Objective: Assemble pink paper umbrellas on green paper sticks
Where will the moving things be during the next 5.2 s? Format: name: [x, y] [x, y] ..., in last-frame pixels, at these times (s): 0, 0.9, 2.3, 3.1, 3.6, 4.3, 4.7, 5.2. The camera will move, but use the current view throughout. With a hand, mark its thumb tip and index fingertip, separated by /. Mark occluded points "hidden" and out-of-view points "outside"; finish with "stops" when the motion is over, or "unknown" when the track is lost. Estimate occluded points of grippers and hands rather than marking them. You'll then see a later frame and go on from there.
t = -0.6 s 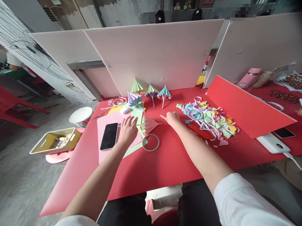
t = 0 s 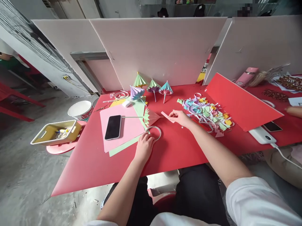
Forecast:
white tape roll: [153, 134] [153, 140] [150, 142] [142, 143] stops
pink paper strip: [168, 117] [164, 144] [168, 141] stops
left hand: [155, 139]/[156, 140] [153, 151]/[156, 150] [157, 150]/[158, 151] [168, 146]/[167, 149] [165, 144]/[166, 144] [177, 160]/[172, 147] stops
right hand: [170, 118]/[170, 118] [163, 137]/[160, 137] [165, 145]/[165, 147] [173, 140]/[168, 141] [176, 145]/[175, 147] [174, 135]/[175, 138] stops

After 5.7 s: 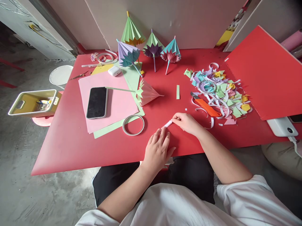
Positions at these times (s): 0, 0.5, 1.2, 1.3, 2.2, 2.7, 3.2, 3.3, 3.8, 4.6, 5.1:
orange utility knife: [205, 105] [205, 105] [205, 105] [205, 105] [203, 98] [208, 97] [169, 133] [169, 133] [171, 137] [177, 128] [178, 131]
left hand: [173, 147]/[170, 134] [174, 147]/[169, 133] [174, 147]/[169, 133] [174, 147]/[169, 133] [171, 148]/[165, 133] [168, 145]/[163, 132] [167, 146]/[163, 132] [167, 146]/[163, 132] [167, 146]/[164, 132] [171, 136]/[171, 127] [173, 138]/[170, 127]
right hand: [172, 119]/[174, 123] [172, 121]/[175, 123] [173, 119]/[180, 121] [172, 119]/[179, 121] [201, 104]/[203, 97] [212, 98]/[210, 98] [174, 141]/[172, 132] [174, 140]/[172, 132] [177, 145]/[174, 134] [181, 135]/[179, 126] [183, 139]/[181, 129]

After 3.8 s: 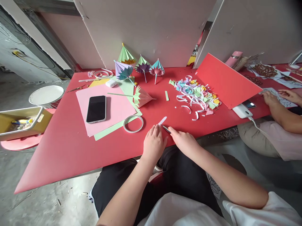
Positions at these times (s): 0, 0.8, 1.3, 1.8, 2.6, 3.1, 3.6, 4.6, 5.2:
pink paper strip: [162, 121] [165, 118] [165, 118] [164, 119] [148, 128] [158, 126] [169, 123] [159, 119] [158, 119]
orange utility knife: [168, 130] [172, 121] [174, 123] [178, 111] [182, 111] stops
small pink paper offcut: hidden hidden hidden hidden [152, 124] [152, 121] [162, 114] stops
left hand: [166, 136]/[161, 125] [168, 127]/[166, 121] [170, 129]/[165, 121] [168, 131]/[164, 123] [148, 122]/[152, 121] [157, 131]/[158, 126] [160, 111]/[164, 117] [156, 118]/[158, 121] [156, 122]/[158, 122]
right hand: [174, 135]/[169, 127] [175, 125]/[173, 119] [177, 129]/[175, 122] [179, 116]/[178, 109] [164, 123]/[161, 120] [163, 143]/[160, 132] [178, 125]/[173, 124] [166, 121]/[160, 120] [162, 120]/[158, 119]

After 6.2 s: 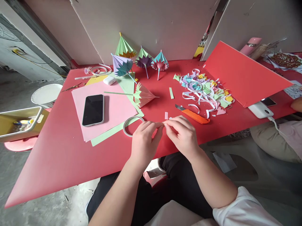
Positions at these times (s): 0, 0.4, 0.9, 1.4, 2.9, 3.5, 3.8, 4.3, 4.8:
pink paper umbrella on green stick: [143, 95] [143, 95] [143, 95] [143, 95] [146, 90] [171, 89] [172, 92] [164, 103] [162, 104]
pink paper strip: [163, 124] [164, 124] [165, 119] [160, 115] hidden hidden hidden hidden [153, 86]
white tape backing strip: hidden hidden [182, 112] [161, 127] [161, 127] [161, 127] [161, 127] [161, 127] hidden
left hand: [161, 127]/[163, 127] [162, 127]/[164, 127] [158, 122]/[160, 124] [153, 119]/[154, 120] [138, 91]/[136, 96] [167, 99]/[168, 107] [172, 101]/[174, 110] [160, 94]/[166, 92] [169, 103]/[170, 106]
right hand: [168, 125]/[164, 125] [169, 123]/[166, 125] [188, 107]/[186, 111] [179, 110]/[173, 108] [175, 78]/[170, 79] [184, 73]/[171, 78] [179, 75]/[170, 80] [162, 84]/[158, 95] [162, 83]/[150, 88]

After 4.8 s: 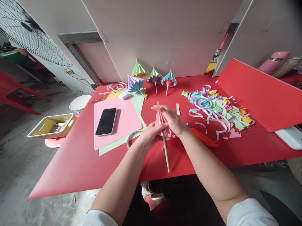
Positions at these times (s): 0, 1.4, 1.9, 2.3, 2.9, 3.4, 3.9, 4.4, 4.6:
pink paper umbrella on green stick: [162, 124] [161, 131] [165, 133] [167, 134] [166, 135] [166, 134] [167, 135] [165, 134] [162, 132]
pink paper strip: [155, 107] [172, 107] [171, 111] [170, 112] [171, 112] [178, 103] [180, 101] [179, 101] [175, 103]
left hand: [170, 123]/[171, 126] [169, 136]/[170, 131] [171, 144]/[173, 137] [174, 144]/[174, 138] [176, 145]/[175, 138] [174, 142]/[175, 137] [174, 141]/[175, 138] [174, 140]/[173, 136] [171, 140]/[172, 137]
right hand: [162, 106]/[152, 109] [180, 105]/[176, 108] [178, 109]/[176, 113] [177, 110]/[174, 115] [177, 109]/[177, 103] [181, 106]/[178, 107] [180, 103]/[174, 108] [181, 104]/[177, 107] [181, 102]/[179, 105]

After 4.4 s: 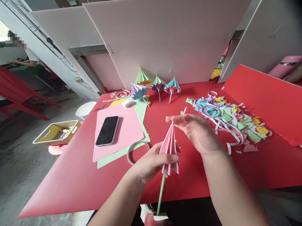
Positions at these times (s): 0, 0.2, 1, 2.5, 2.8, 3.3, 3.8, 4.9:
pink paper umbrella on green stick: [169, 151] [165, 149] [168, 150] [166, 152] [167, 153] [159, 149] [151, 142] [170, 153]
pink paper strip: [184, 113] [180, 114] [176, 124] [176, 124] [178, 125] [180, 122] [167, 123] [171, 123]
left hand: [180, 158]/[179, 152] [176, 158]/[177, 152] [179, 158]/[178, 151] [179, 159]/[178, 151] [179, 163]/[179, 154] [171, 159]/[175, 148] [161, 147]/[164, 126] [179, 161]/[184, 145]
right hand: [188, 116]/[182, 119] [187, 113]/[184, 116] [181, 120]/[177, 124] [182, 122]/[179, 117] [186, 121]/[183, 115] [185, 120]/[184, 116] [174, 121]/[173, 119] [182, 121]/[182, 126]

